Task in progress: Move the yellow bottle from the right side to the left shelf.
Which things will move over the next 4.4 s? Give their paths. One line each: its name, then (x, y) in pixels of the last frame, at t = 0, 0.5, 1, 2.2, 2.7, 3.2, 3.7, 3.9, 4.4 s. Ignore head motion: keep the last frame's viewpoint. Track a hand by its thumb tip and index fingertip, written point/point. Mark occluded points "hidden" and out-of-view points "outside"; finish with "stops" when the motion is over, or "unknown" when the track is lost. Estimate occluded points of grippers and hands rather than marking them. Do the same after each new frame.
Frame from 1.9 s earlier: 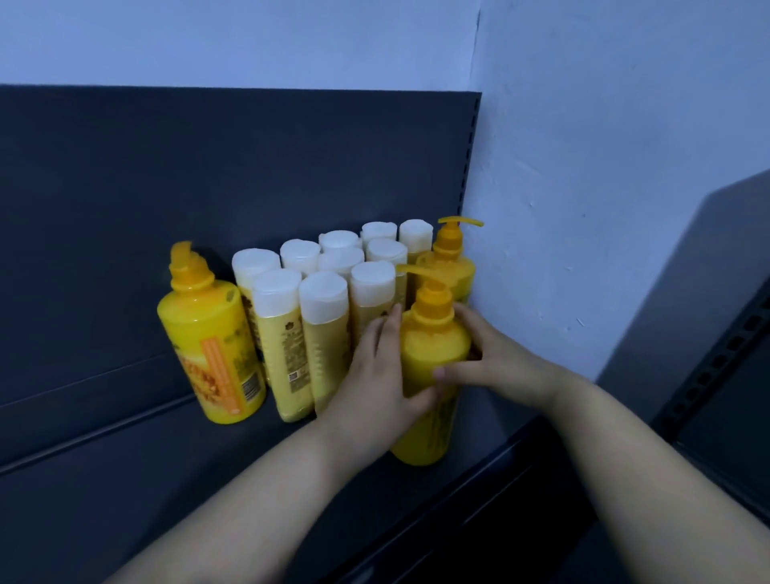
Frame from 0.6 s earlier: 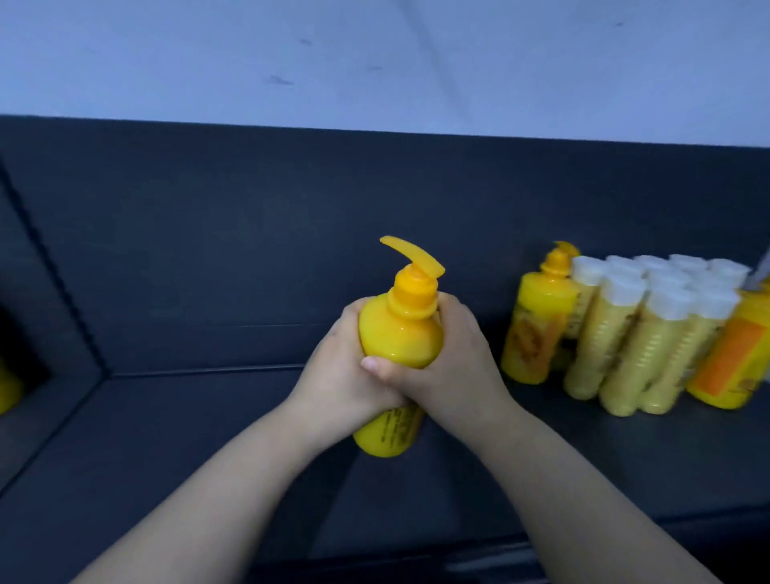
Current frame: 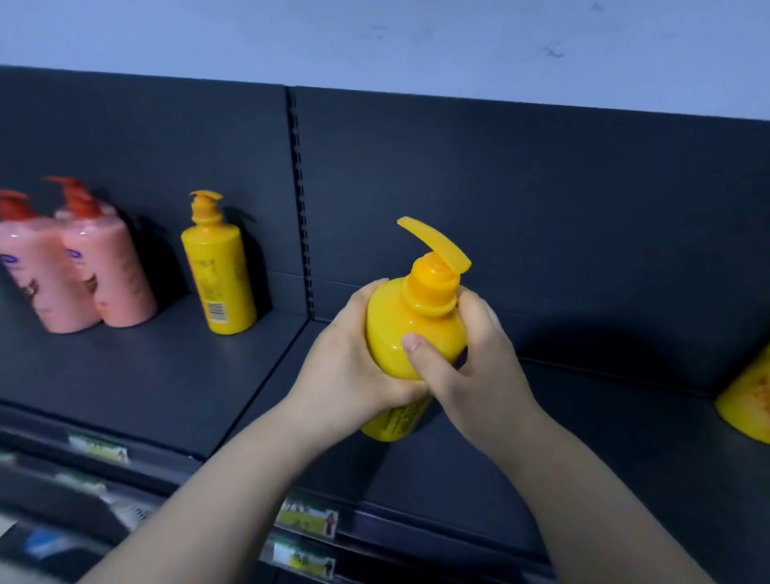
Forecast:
large yellow pump bottle: (411, 343) (359, 321) (153, 304) (147, 301) (171, 282) (155, 275) (118, 265) (128, 260) (125, 251)
left hand: (446, 388)/(406, 281) (383, 354)/(362, 274) (187, 338)/(187, 256) (174, 324)/(175, 254) (190, 290)/(191, 234) (168, 288)/(167, 232) (130, 275)/(123, 225) (135, 258)/(129, 226) (150, 311)/(167, 266)
right hand: (404, 340)/(417, 288) (345, 319)/(374, 267) (132, 298)/(199, 253) (138, 286)/(191, 262) (152, 260)/(211, 246) (131, 260)/(190, 255) (103, 244)/(151, 224) (124, 242)/(160, 216) (150, 271)/(186, 243)

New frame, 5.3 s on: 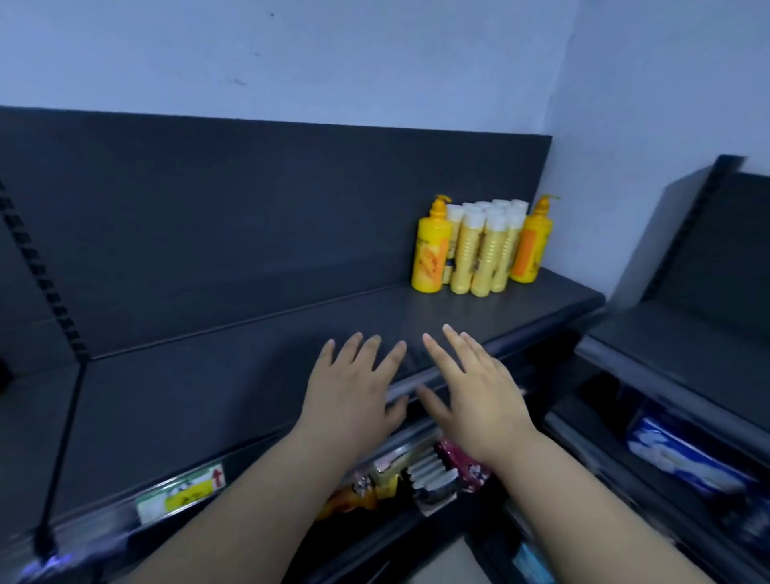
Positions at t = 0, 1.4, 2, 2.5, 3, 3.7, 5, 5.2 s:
large yellow pump bottle: (532, 244) (532, 244) (531, 245) (549, 255) (547, 256) (388, 277) outside outside
left hand: (413, 387)/(407, 328) (498, 282)/(495, 255) (542, 254)/(544, 231) (568, 260)/(531, 232) (566, 262)/(531, 241) (407, 298)/(377, 250) outside outside
right hand: (415, 386)/(425, 333) (520, 268)/(529, 247) (523, 228)/(545, 208) (549, 252)/(565, 221) (544, 254)/(545, 239) (384, 281)/(395, 234) outside outside

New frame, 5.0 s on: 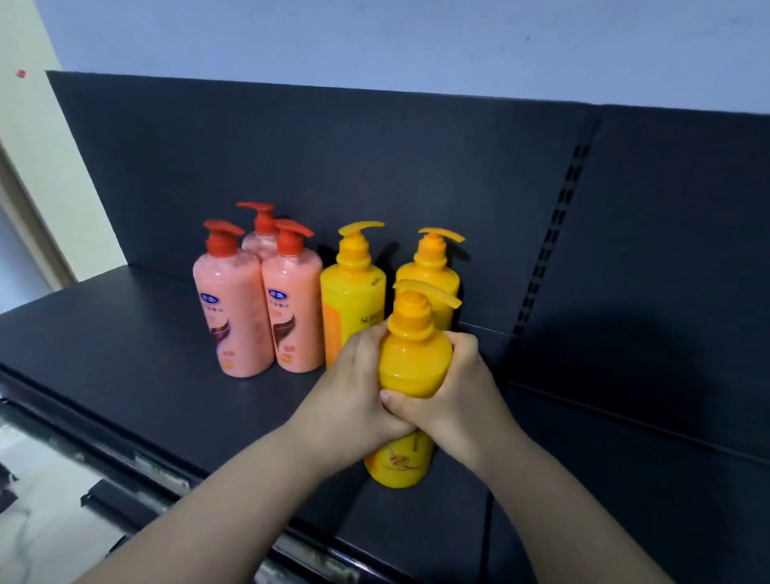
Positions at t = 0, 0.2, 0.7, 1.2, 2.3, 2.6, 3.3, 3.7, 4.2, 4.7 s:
large yellow pump bottle: (408, 391) (342, 375) (322, 343) (316, 328) stops
left hand: (426, 411)/(402, 316) (339, 395)/(336, 307) (307, 357)/(308, 279) (314, 378)/(331, 319) unknown
right hand: (375, 396)/(425, 337) (302, 377)/(367, 321) (285, 333)/(352, 312) (319, 362)/(356, 343) unknown

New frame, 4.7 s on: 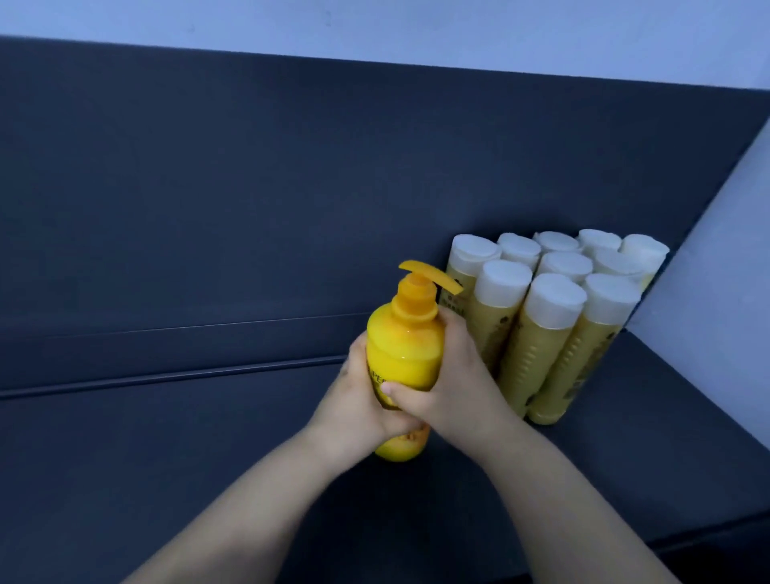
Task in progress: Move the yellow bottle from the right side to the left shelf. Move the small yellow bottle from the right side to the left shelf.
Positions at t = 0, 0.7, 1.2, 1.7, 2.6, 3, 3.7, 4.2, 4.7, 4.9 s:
large yellow pump bottle: (404, 365) (344, 398) outside outside outside outside outside outside hidden hidden
left hand: (431, 421)/(388, 329) (354, 458)/(311, 374) outside outside outside outside outside unknown
right hand: (381, 387)/(421, 301) (284, 455)/(369, 347) unknown

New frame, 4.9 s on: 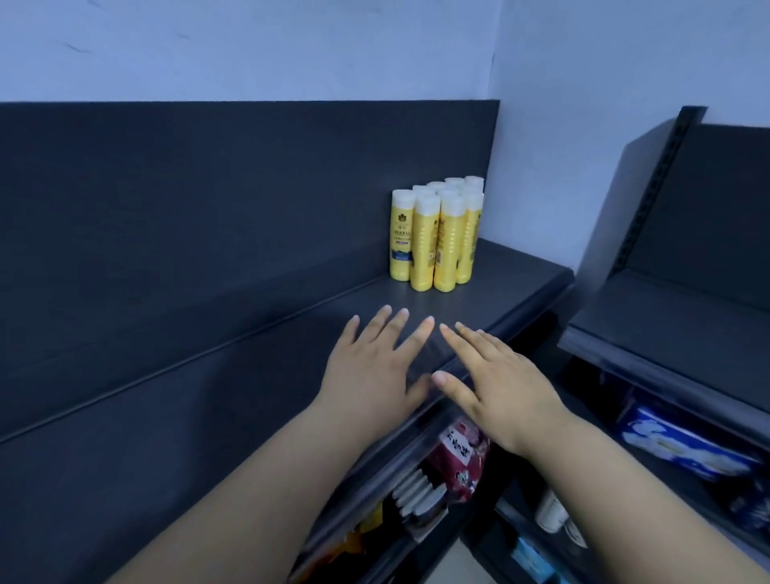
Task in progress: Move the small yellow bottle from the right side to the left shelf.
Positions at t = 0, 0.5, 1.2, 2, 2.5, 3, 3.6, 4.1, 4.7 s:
small yellow white-capped bottle: (423, 243) (423, 243) (423, 243) (421, 251) (411, 257) (414, 260) (398, 277) (74, 483) outside
small yellow white-capped bottle: (449, 244) (449, 244) (449, 244) (451, 246) (452, 251) (451, 255) (427, 273) (167, 416) (50, 423)
left hand: (439, 367)/(433, 306) (422, 269)/(421, 231) (446, 207)/(443, 178) (454, 211)/(425, 199) (431, 231)/(418, 197) (432, 209)/(424, 200) (404, 234)/(401, 233) (76, 396)/(97, 371) outside
right hand: (442, 377)/(439, 318) (428, 266)/(434, 236) (451, 204)/(446, 190) (443, 207)/(443, 195) (441, 207)/(451, 199) (433, 202)/(441, 204) (410, 231)/(417, 232) (100, 371)/(124, 364) outside

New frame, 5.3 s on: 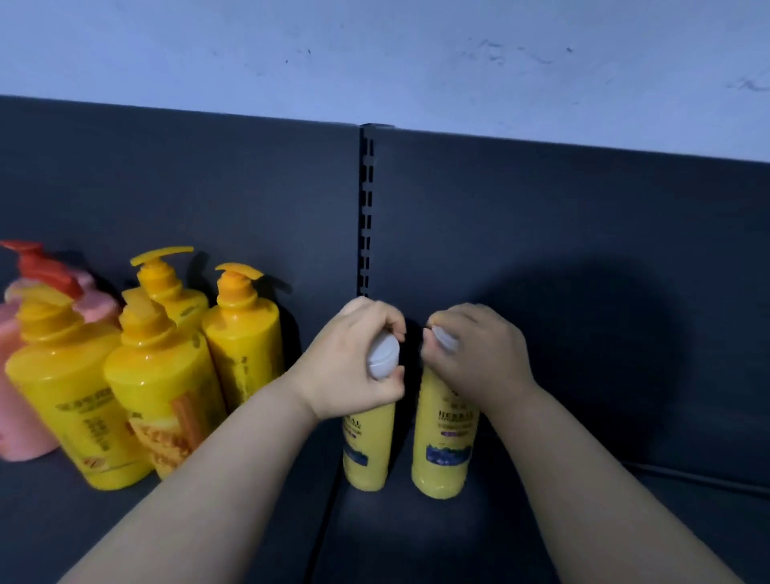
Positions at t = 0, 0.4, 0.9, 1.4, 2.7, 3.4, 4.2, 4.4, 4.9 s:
small yellow white-capped bottle: (371, 415) (370, 399) (365, 375) (365, 375) hidden hidden hidden hidden hidden
small yellow white-capped bottle: (446, 415) (430, 388) (433, 387) (433, 387) hidden hidden hidden hidden hidden
left hand: (400, 369)/(399, 336) (398, 360)/(416, 321) (510, 401)/(543, 330) outside outside outside outside outside outside
right hand: (430, 332)/(434, 342) (420, 333)/(424, 301) (510, 395)/(530, 328) outside outside outside outside outside outside

